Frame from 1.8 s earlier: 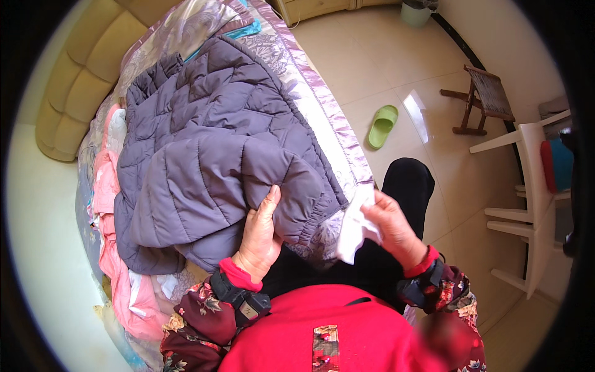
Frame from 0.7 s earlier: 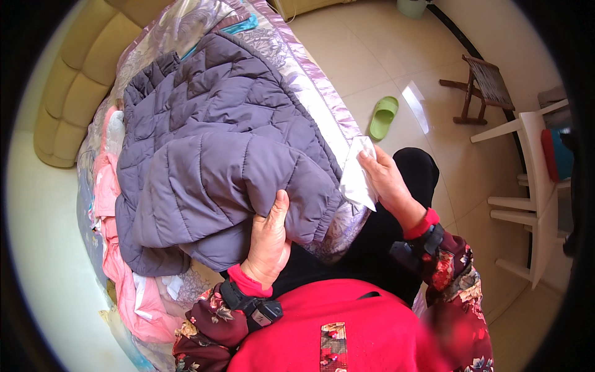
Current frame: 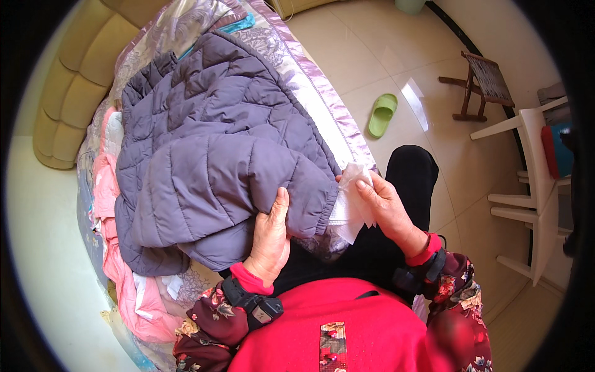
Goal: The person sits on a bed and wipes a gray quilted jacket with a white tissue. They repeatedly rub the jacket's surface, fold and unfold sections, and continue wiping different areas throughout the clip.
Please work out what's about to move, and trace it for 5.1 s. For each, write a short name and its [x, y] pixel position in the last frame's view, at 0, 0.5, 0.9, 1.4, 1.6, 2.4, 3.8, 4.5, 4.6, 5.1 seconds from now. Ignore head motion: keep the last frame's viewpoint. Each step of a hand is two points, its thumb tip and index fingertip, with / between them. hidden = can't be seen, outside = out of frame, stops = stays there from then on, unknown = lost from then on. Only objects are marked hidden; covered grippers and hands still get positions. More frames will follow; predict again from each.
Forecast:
white tissue: [353, 201] [306, 219] [318, 209] [321, 197] [321, 200] [318, 224] [227, 178] [274, 170] [283, 165] [248, 168]
left hand: [281, 189]/[293, 180] [286, 191]/[305, 192] [296, 196]/[311, 188] [296, 193]/[307, 181] [297, 194]/[311, 184] [281, 205]/[296, 188] [153, 209]/[142, 193] [194, 213]/[175, 191] unknown
right hand: [359, 182]/[345, 177] [315, 221]/[302, 192] [311, 201]/[315, 166] [319, 182]/[314, 166] [313, 189]/[314, 174] [320, 209]/[319, 171] [229, 167]/[228, 109] [270, 191]/[263, 164] [283, 186]/[276, 162] [253, 177]/[243, 156]

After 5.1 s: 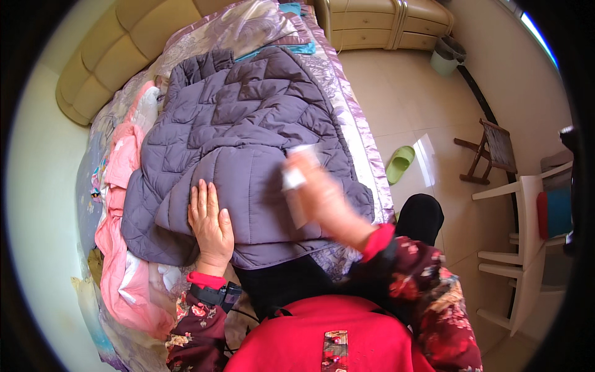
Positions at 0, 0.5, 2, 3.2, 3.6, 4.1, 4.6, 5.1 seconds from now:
white tissue: [297, 181] [326, 198] [363, 209] [401, 174] [305, 166] [234, 193] [347, 160] [396, 145]
right hand: [300, 192]/[296, 170] [321, 218]/[322, 193] [360, 197]/[356, 198] [398, 166]/[396, 163] [313, 145]/[309, 135] [243, 196]/[220, 174] [343, 150]/[349, 147] [399, 129]/[403, 130]

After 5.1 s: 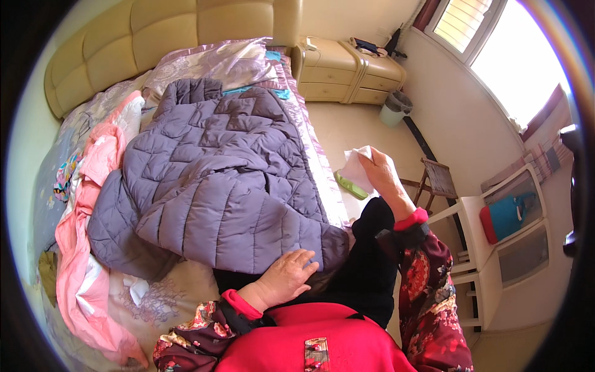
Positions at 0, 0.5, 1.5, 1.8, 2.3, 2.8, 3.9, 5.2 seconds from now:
gray quilted jacket: [214, 179] [213, 177] [218, 112] [213, 104] [182, 100] [162, 153] [206, 156] [199, 174]
white tissue: [357, 167] [389, 182] [326, 175] [328, 170] [330, 170] [322, 172] hidden [298, 148]
left hand: [306, 286]/[316, 261] [277, 243]/[285, 219] [185, 123]/[183, 121] [167, 97]/[167, 104] [180, 103]/[172, 100] [211, 115]/[205, 110] [174, 184]/[169, 177] [174, 244]/[171, 231]
right hand: [360, 154]/[362, 157] [396, 165]/[390, 168] [328, 164]/[321, 166] [328, 162]/[323, 162] [333, 160]/[326, 164] [320, 163]/[311, 165] [321, 190]/[309, 181] [303, 133]/[299, 134]

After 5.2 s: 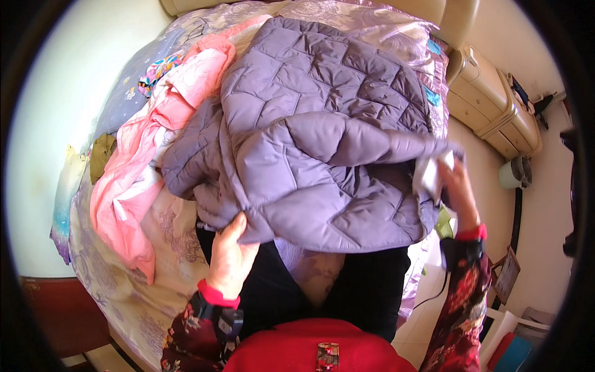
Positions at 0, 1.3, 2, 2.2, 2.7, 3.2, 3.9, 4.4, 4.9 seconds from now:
gray quilted jacket: [311, 139] [326, 156] [339, 160] [336, 159] [317, 155] [309, 148] [305, 153] [303, 156] [299, 151]
white tissue: [430, 175] [272, 251] [304, 245] [375, 236] [430, 225] [256, 216] [265, 224] [258, 223] [314, 216]
left hand: [243, 215]/[248, 195] [249, 223]/[280, 211] [242, 224]/[273, 210] [239, 229]/[270, 215] [233, 221]/[257, 203] [256, 236]/[267, 220] [255, 242]/[263, 230] [236, 221]/[262, 210] [256, 226]/[272, 216]
right hand: [444, 164]/[438, 161] [279, 251]/[269, 221] [314, 251]/[306, 222] [378, 246]/[374, 216] [425, 224]/[425, 212] [270, 237]/[250, 211] [284, 253]/[261, 231] [282, 249]/[259, 225] [327, 238]/[308, 218]

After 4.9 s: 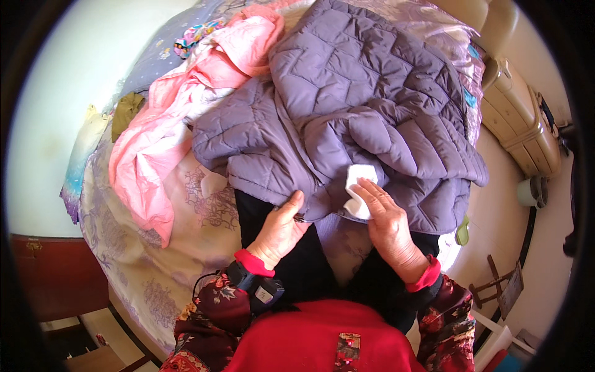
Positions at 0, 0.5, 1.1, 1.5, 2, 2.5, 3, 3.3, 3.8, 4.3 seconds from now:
gray quilted jacket: [351, 121] [358, 118] [377, 122] [372, 120] [382, 126] [389, 125] [390, 125] [392, 126] [390, 125] [400, 116]
white tissue: [359, 188] [365, 187] [360, 142] [360, 207] [355, 159] [440, 149] [373, 161] [454, 167] [422, 172] [393, 166]
left hand: [298, 191]/[314, 183] [302, 198]/[311, 186] [289, 197]/[304, 192] [330, 210]/[354, 228] [338, 168]/[349, 165] [333, 166]/[345, 165] [327, 177]/[337, 174] [327, 170]/[340, 170] [312, 165]/[329, 164] [348, 169]/[364, 171]
right hand: [368, 213]/[354, 189] [377, 210]/[369, 186] [376, 160]/[371, 139] [376, 221]/[371, 199] [361, 187]/[364, 156] [442, 167]/[437, 152] [386, 175]/[384, 158] [447, 177]/[446, 174] [422, 195]/[426, 172] [382, 193]/[390, 159]

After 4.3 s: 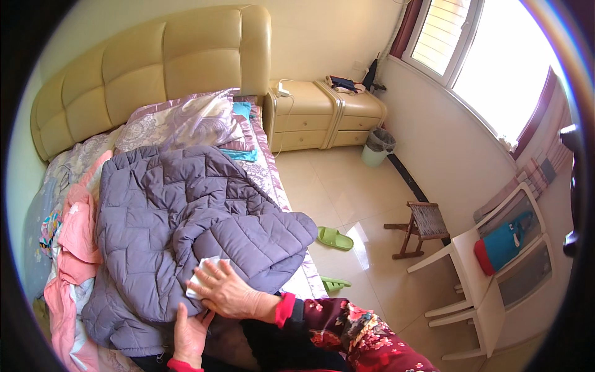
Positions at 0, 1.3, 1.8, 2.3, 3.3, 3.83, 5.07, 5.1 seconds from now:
gray quilted jacket: [181, 237] [189, 237] [188, 248] [193, 251] [185, 256] stops
white tissue: [200, 277] [206, 275] [263, 240] [253, 239] [281, 237] [254, 259] [228, 269] [236, 262]
left hand: [173, 303]/[191, 293] [164, 313]/[175, 305] [161, 313]/[175, 305] [153, 320]/[166, 311] [152, 322]/[164, 313] [198, 305]/[211, 299] [186, 294]/[190, 286] [184, 295]/[188, 287]
right hand: [210, 299]/[192, 275] [216, 295]/[205, 278] [261, 251]/[261, 249] [256, 257]/[255, 252] [285, 251]/[285, 251] [273, 281]/[256, 263] [236, 282]/[239, 276] [245, 272]/[248, 268]

